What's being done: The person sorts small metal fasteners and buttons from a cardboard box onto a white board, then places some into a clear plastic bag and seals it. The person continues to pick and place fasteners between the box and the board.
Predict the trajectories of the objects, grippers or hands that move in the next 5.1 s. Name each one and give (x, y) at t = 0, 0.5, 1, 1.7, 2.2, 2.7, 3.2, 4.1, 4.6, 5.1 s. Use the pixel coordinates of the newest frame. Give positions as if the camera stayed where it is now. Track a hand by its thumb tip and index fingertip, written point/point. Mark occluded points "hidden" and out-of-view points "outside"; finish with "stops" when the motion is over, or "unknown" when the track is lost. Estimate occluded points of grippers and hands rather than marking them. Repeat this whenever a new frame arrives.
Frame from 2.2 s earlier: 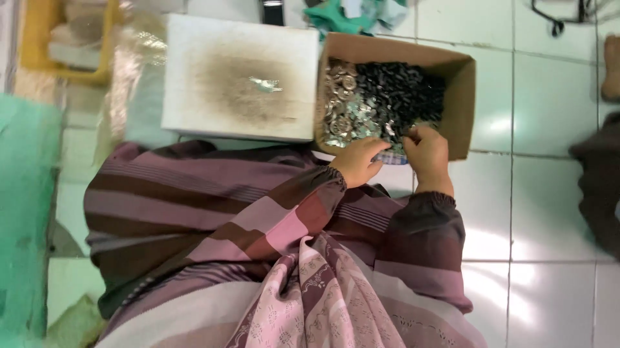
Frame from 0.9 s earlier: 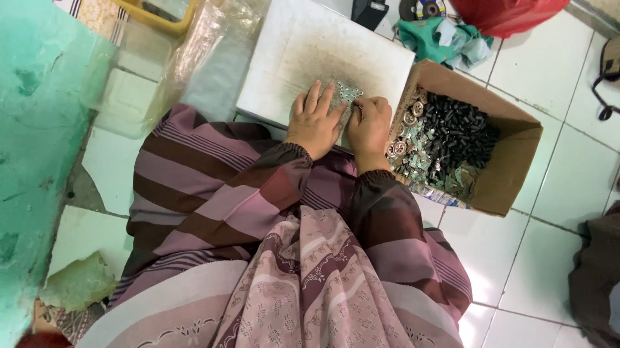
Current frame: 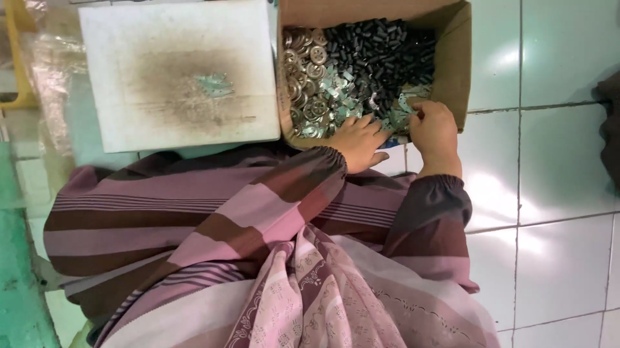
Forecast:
flat silver metal plate: hidden hidden hidden hidden (404, 104) (303, 120) (220, 95) hidden hidden hidden
left hand: (390, 154)/(387, 133) (395, 129)/(389, 124) (388, 132)/(383, 123) (382, 139)/(374, 132) (386, 140)/(380, 130) (290, 156)/(294, 130) (211, 131)/(201, 105) (331, 159)/(338, 137) (388, 150)/(379, 149) (389, 151)/(386, 145)
right hand: (414, 116)/(415, 106) (406, 120)/(410, 110) (409, 115)/(404, 110) (397, 118)/(402, 113) (408, 111)/(412, 111) (311, 126)/(307, 118) (227, 100)/(222, 97) (366, 125)/(364, 114) (404, 124)/(407, 118) (409, 124)/(406, 123)

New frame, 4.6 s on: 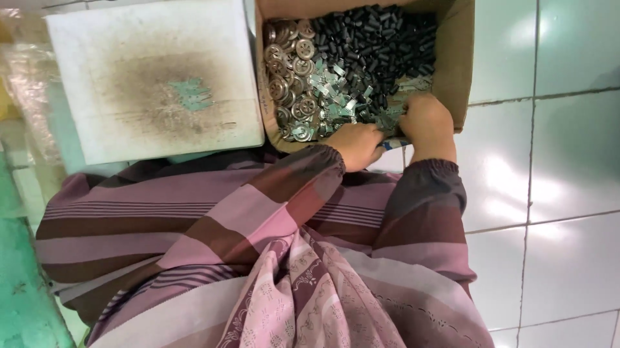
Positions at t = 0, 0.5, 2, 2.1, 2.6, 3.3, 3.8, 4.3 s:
left hand: (383, 148)/(375, 146) (384, 149)/(382, 141) (192, 125)/(191, 110) (192, 124)/(191, 111) (259, 148)/(259, 132) (386, 147)/(378, 136) (386, 158)/(383, 136) (326, 142)/(323, 110)
right hand: (403, 117)/(407, 109) (409, 116)/(406, 114) (216, 105)/(212, 99) (217, 108)/(214, 102) (278, 141)/(274, 124) (401, 118)/(398, 113) (392, 114)/(394, 112) (350, 113)/(348, 99)

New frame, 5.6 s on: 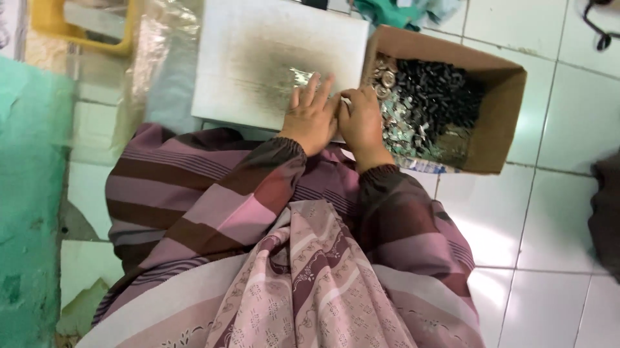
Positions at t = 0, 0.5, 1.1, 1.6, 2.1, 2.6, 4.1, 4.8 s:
flat silver metal plate: (343, 99) (317, 87) (317, 87) (317, 87) (317, 87) hidden hidden hidden
flat silver metal plate: hidden hidden hidden hidden (383, 122) (321, 87) stops
left hand: (335, 118)/(339, 95) (420, 175)/(423, 157) (416, 181)/(423, 160) (427, 171)/(432, 152) (371, 142)/(381, 127) (310, 107)/(312, 82) (432, 164)/(420, 166) (448, 173)/(424, 169)
right hand: (343, 101)/(344, 93) (457, 154)/(454, 148) (436, 152)/(434, 148) (439, 151)/(441, 147) (391, 128)/(386, 119) (331, 92)/(327, 85) (446, 159)/(444, 152) (448, 158)/(444, 158)

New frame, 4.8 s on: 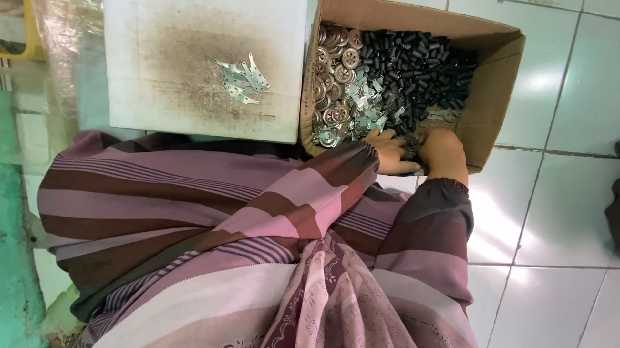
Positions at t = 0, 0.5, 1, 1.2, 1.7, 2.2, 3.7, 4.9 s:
flat silver metal plate: hidden (410, 133) (283, 121) (246, 112) (247, 98) (257, 98) (257, 98) hidden
left hand: (422, 168)/(402, 159) (404, 133)/(413, 128) (276, 120)/(281, 115) (235, 115)/(236, 110) (241, 112)/(245, 99) (336, 157)/(333, 152) (397, 182)/(395, 153) (264, 160)/(269, 138)
right hand: (430, 146)/(427, 145) (417, 138)/(416, 132) (296, 118)/(290, 112) (265, 105)/(260, 100) (263, 94)/(261, 90) (368, 138)/(371, 127) (419, 142)/(416, 137) (307, 131)/(301, 120)

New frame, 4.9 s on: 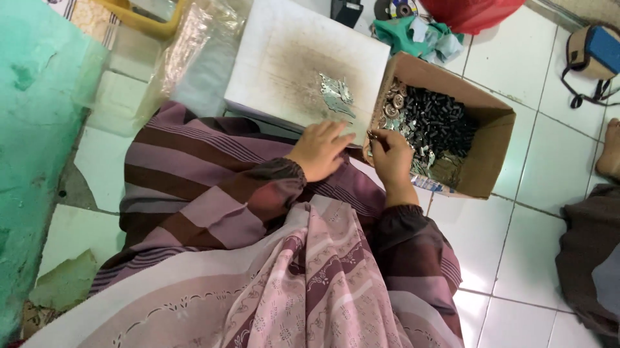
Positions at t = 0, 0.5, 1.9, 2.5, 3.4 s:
flat silver metal plate: (372, 136) (340, 100) hidden hidden hidden
flat silver metal plate: hidden hidden hidden (432, 156) (322, 101)
left hand: (341, 155)/(355, 136) (330, 121)/(336, 98) (418, 161)/(422, 159) (430, 154)/(429, 155) (311, 98)/(311, 97)
right hand: (373, 141)/(371, 132) (340, 106)/(343, 99) (426, 166)/(429, 169) (438, 162)/(436, 157) (328, 105)/(329, 102)

